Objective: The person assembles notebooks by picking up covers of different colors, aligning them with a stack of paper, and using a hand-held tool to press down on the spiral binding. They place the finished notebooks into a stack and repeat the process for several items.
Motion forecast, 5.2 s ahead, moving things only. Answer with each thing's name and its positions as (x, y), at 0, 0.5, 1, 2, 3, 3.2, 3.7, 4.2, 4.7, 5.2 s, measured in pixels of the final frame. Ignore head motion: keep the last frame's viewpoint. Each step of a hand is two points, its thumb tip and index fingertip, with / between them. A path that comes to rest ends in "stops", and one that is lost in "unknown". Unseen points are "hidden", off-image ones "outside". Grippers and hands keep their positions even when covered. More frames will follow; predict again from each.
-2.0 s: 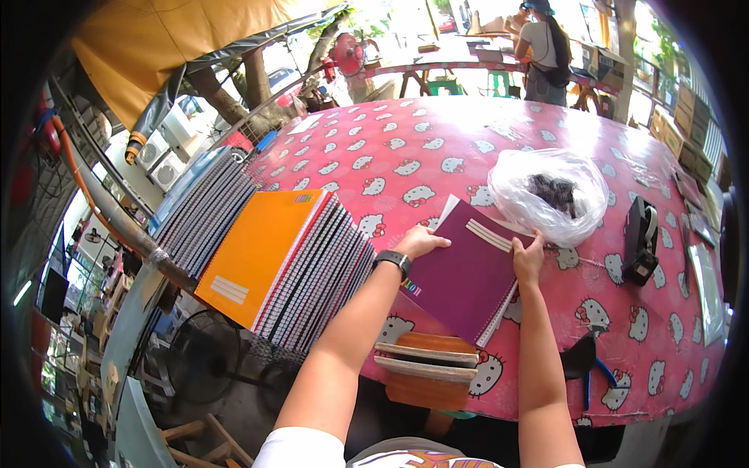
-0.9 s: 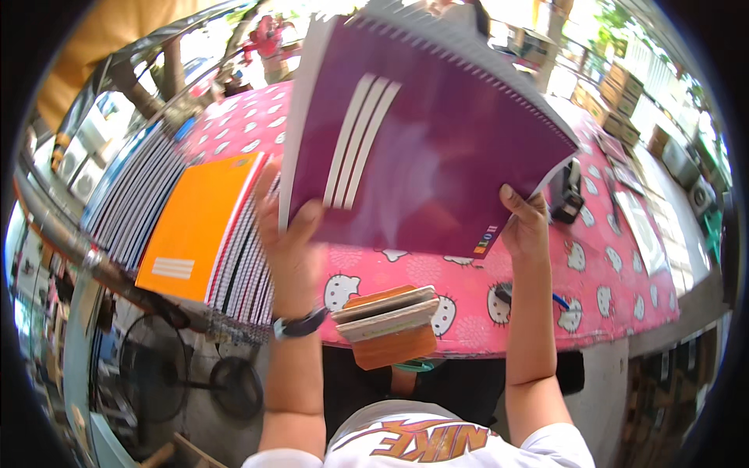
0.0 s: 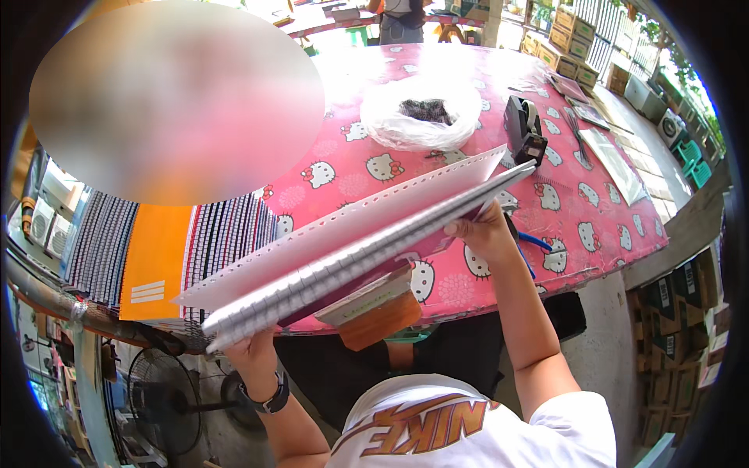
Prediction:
purple notebook: (369, 252) (367, 256) (359, 251) (343, 235) (335, 240) (335, 239) (334, 241) (329, 244) (332, 243) (326, 249)
black spiral binding coil: hidden hidden hidden (479, 225) (471, 246) (471, 248) (471, 252) (468, 261) (462, 251) (456, 240)
black rubber pad: (509, 226) (509, 226) (509, 226) hidden hidden (493, 240) (492, 224) (490, 237) (485, 231) (482, 319)
left hand: (269, 312)/(240, 286) (298, 280)/(279, 262) (243, 228)/(257, 224) (446, 231)/(436, 203) (441, 246)/(441, 235) (457, 256)/(451, 240) (453, 258)/(448, 238) (450, 266)/(444, 257) (453, 256)/(444, 250) (445, 249)/(435, 236)
right hand: (445, 228)/(443, 207) (423, 265)/(425, 242) (502, 176)/(503, 165) (468, 232)/(464, 210) (476, 236)/(459, 199) (501, 225)/(496, 206) (482, 251)/(477, 243) (484, 253)/(498, 220) (477, 247)/(486, 222) (513, 334)/(481, 299)

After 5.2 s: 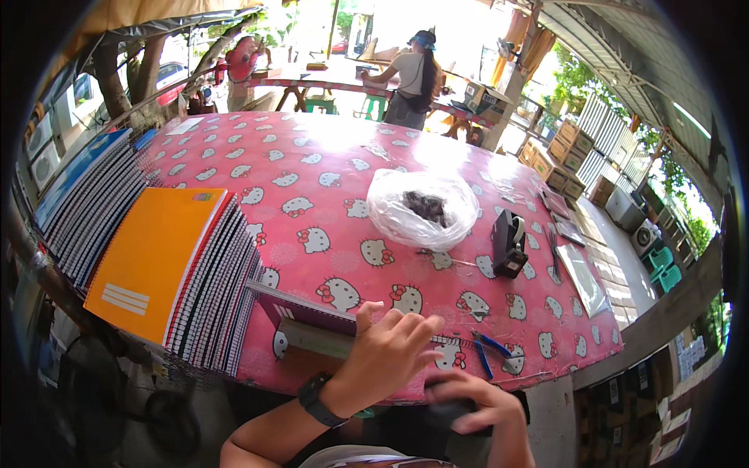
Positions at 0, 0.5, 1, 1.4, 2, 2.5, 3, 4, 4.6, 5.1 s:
purple notebook: (330, 321) (330, 319) (335, 316) (363, 326) (363, 323) (359, 318) (362, 322) (362, 320) (370, 305) (382, 282)
black spiral binding coil: (451, 342) (476, 360) (475, 358) (448, 337) (404, 312) (380, 310) (367, 300) (374, 301) (375, 289) (391, 270)
black rubber pad: (454, 409) (437, 314) (461, 311) (412, 304) (418, 287) (374, 285) (348, 280) (297, 267) (435, 297) (435, 297)
left hand: (438, 347)/(434, 335) (423, 347)/(402, 335) (400, 338)/(379, 323) (388, 331)/(364, 295) (311, 290)/(273, 253) (302, 287)/(277, 256) (291, 286)/(276, 261) (288, 286)/(281, 260) (329, 320)/(302, 306) (318, 306)/(305, 295)
right hand: (480, 424)/(456, 392) (467, 320)/(437, 316) (457, 307)/(430, 307) (417, 314)/(410, 304) (410, 300)/(386, 291) (393, 289)/(360, 287) (367, 279)/(336, 276) (321, 260)/(306, 259) (467, 340)/(485, 318) (484, 355)/(497, 343)

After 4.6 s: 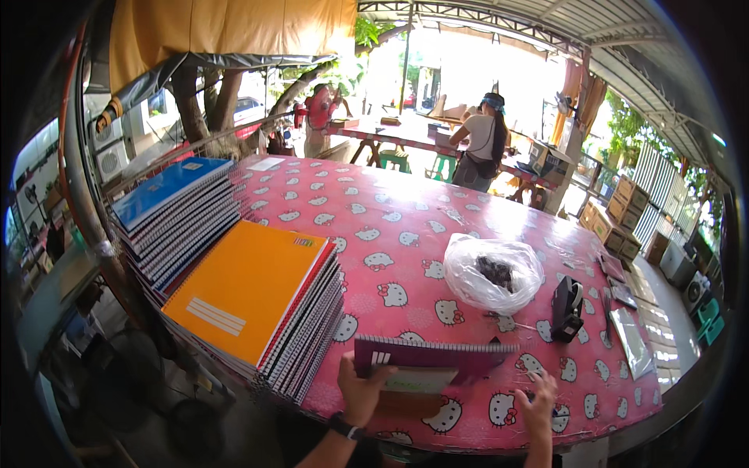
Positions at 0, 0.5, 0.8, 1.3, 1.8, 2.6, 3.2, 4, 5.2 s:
purple notebook: (433, 358) (453, 337) (440, 340) (444, 332) (442, 333) (435, 332) (472, 277) (248, 289) (254, 280)
black spiral binding coil: (435, 345) (457, 328) (445, 330) (447, 325) (443, 325) (438, 312) (380, 309) (293, 299) (293, 299)
blue-handled cutting pliers: hidden (530, 403) (492, 399) (420, 378) (408, 386) (510, 407) (513, 414) stops
left hand: (393, 368)/(370, 353) (392, 354)/(382, 343) (395, 352)/(384, 336) (397, 351)/(388, 338) (395, 356)/(391, 343) (391, 347)/(385, 343) (335, 384)/(218, 327) (160, 279)/(179, 276) (190, 395)/(194, 384)
right hand: (513, 397)/(532, 377) (526, 411)/(539, 400) (493, 407)/(489, 390) (419, 404)/(431, 370) (407, 406)/(416, 378) (511, 407)/(528, 391) (581, 253)/(580, 231) (333, 233)/(330, 235) (415, 370)/(410, 341)

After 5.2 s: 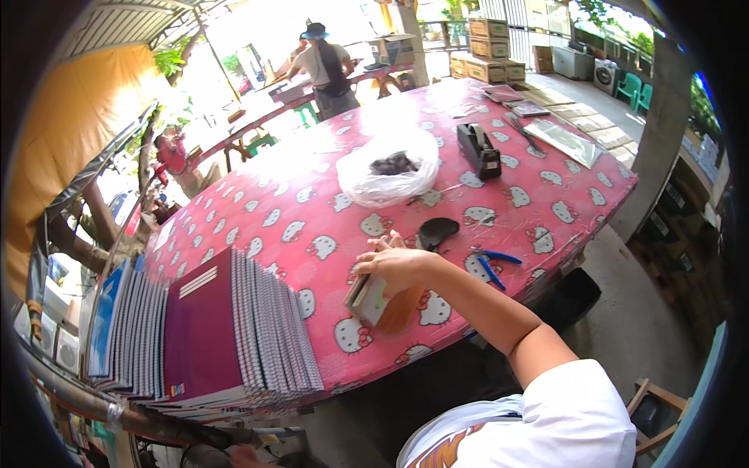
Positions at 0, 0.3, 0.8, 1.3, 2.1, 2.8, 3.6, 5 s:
blue-handled cutting pliers: (491, 262) (491, 262) (491, 262) (480, 255) (376, 202) (360, 262) (421, 229) (421, 229)
wooden notebook holder stand: (380, 302) (402, 246) (544, 220) stops
white plastic bag of coil scraps: (389, 167) (389, 167) (389, 167) (389, 167) (383, 172) (370, 190) (376, 189) (389, 173)
left hand: (250, 458)/(246, 447) (373, 405)/(372, 399) (422, 374)/(418, 361) (410, 384)/(396, 393) (413, 404)/(408, 406) (266, 404)/(250, 422) (276, 370)/(261, 374) (385, 166)/(380, 153)
right hand: (377, 293)/(352, 274) (434, 226)/(431, 206) (536, 215)/(542, 195) (481, 264)/(479, 253) (377, 202)/(379, 189) (370, 270)/(367, 251) (378, 189)/(379, 182) (409, 169)/(405, 163)

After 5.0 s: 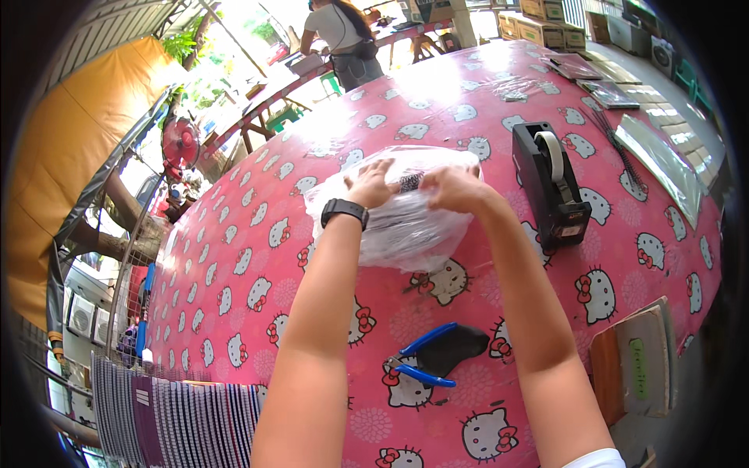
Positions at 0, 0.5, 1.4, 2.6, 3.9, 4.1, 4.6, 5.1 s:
blue-handled cutting pliers: (417, 358) (417, 358) (417, 358) (363, 372) (314, 426) (299, 425) outside outside
white plastic bag of coil scraps: (398, 205) (386, 213) (385, 220) (342, 270) stops
left hand: (397, 186)/(391, 162) (371, 268)/(365, 252) (334, 242)/(309, 220) outside outside outside outside outside
right hand: (431, 201)/(426, 187) (428, 215)/(436, 186) (408, 194)/(420, 169) (380, 357)/(376, 319) (337, 425)/(331, 396) (317, 414)/(314, 400) outside outside

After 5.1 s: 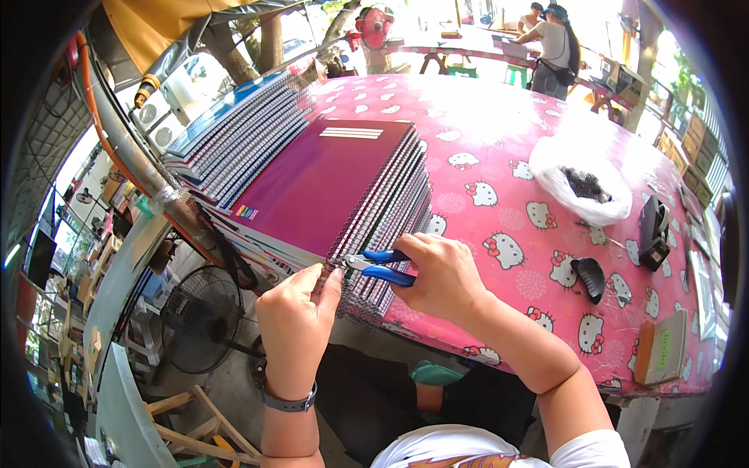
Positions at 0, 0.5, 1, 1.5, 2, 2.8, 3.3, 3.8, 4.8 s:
blue-handled cutting pliers: (377, 266) (379, 268) (388, 271) (394, 269) (388, 278) (398, 284) (396, 287) (393, 288) (395, 294)
left hand: (333, 271)/(319, 269) (340, 280)/(327, 284) (340, 284)/(329, 287) (339, 286)/(328, 289) (343, 290)/(331, 288) (343, 296)/(333, 297) (349, 295)/(339, 294) (349, 295)/(338, 295) (359, 299)/(347, 295)
right hand: (400, 280)/(401, 253) (399, 283)/(397, 248) (403, 286)/(406, 253) (409, 286)/(409, 257) (408, 294)/(406, 266) (408, 298)/(412, 267) (406, 300)/(406, 269) (404, 301)/(406, 278) (404, 308)/(407, 281)

